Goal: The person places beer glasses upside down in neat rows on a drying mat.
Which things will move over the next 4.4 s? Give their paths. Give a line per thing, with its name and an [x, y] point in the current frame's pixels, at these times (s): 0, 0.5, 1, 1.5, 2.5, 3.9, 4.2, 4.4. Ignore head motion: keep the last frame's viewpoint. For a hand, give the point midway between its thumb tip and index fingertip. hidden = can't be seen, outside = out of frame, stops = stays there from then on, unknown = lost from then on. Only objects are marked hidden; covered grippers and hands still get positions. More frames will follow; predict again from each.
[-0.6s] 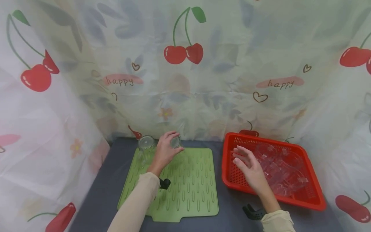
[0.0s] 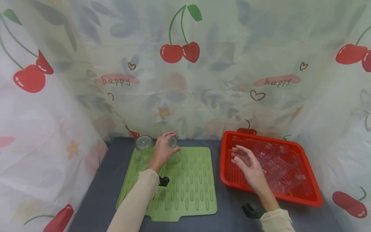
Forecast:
left hand: [180, 140] [181, 142] [180, 141] [175, 143] [162, 155] [146, 171] [146, 174] [146, 175]
right hand: [233, 151] [233, 151] [235, 150] [239, 148] [247, 147] [260, 154] stops

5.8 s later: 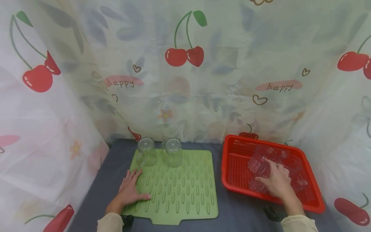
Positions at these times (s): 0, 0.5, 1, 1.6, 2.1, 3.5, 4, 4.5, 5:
clear ribbed beer glass: [262, 179] [260, 176] [262, 174] [258, 170] [253, 165] [231, 157] [226, 155] [221, 156] [214, 157]
left hand: [148, 179] [148, 180] [148, 180] [148, 180] [148, 181] [148, 181] [146, 176] [158, 168] [174, 159]
right hand: [258, 168] [258, 166] [259, 162] [259, 156] [263, 152] [243, 149] [239, 148] [235, 149] [228, 151]

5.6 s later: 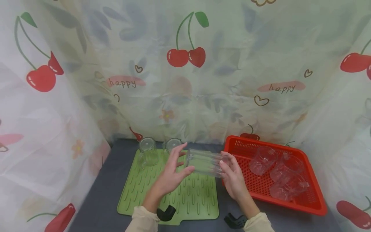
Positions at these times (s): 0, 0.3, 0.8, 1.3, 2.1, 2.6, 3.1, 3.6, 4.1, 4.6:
clear ribbed beer glass: [206, 163] [202, 163] [198, 164] [196, 165] [191, 166] [191, 166] [194, 161] [200, 158] [202, 154] [203, 153]
left hand: [190, 153] [192, 153] [191, 151] [192, 153] [192, 154] [196, 154] [201, 152] [208, 149] [211, 147] [211, 147]
right hand: [219, 155] [216, 156] [211, 157] [206, 160] [200, 167] [201, 168] [212, 165] [223, 162] [230, 161] [241, 157]

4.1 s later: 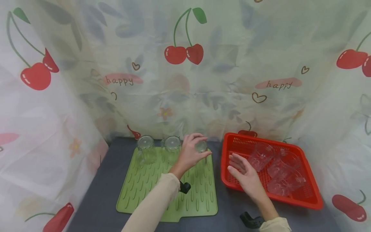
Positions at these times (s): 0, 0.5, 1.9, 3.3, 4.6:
left hand: [209, 145] [209, 144] [208, 144] [202, 152] [152, 169]
right hand: [228, 158] [239, 153] [246, 152] [252, 148] [253, 145]

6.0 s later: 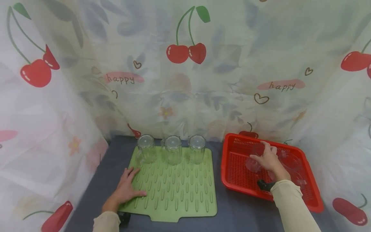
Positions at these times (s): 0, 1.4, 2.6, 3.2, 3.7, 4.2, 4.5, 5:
clear ribbed beer glass: [259, 159] [256, 157] [250, 153] [245, 151] [239, 149] [229, 150] [225, 150] [220, 151]
right hand: [254, 147] [253, 146] [253, 142] [252, 143] [247, 140] [238, 144] [235, 146] [229, 148]

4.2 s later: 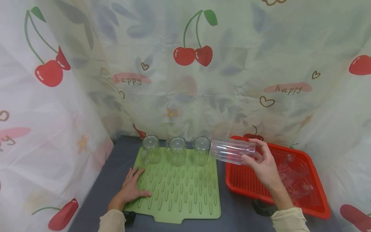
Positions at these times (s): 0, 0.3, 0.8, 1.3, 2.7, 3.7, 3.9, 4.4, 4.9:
clear ribbed beer glass: [234, 152] [231, 152] [225, 153] [219, 156] [208, 160] [201, 164] [200, 164] [196, 164] [192, 163]
right hand: [243, 146] [240, 148] [235, 150] [230, 154] [219, 159] [212, 162] [211, 162] [206, 164] [203, 166]

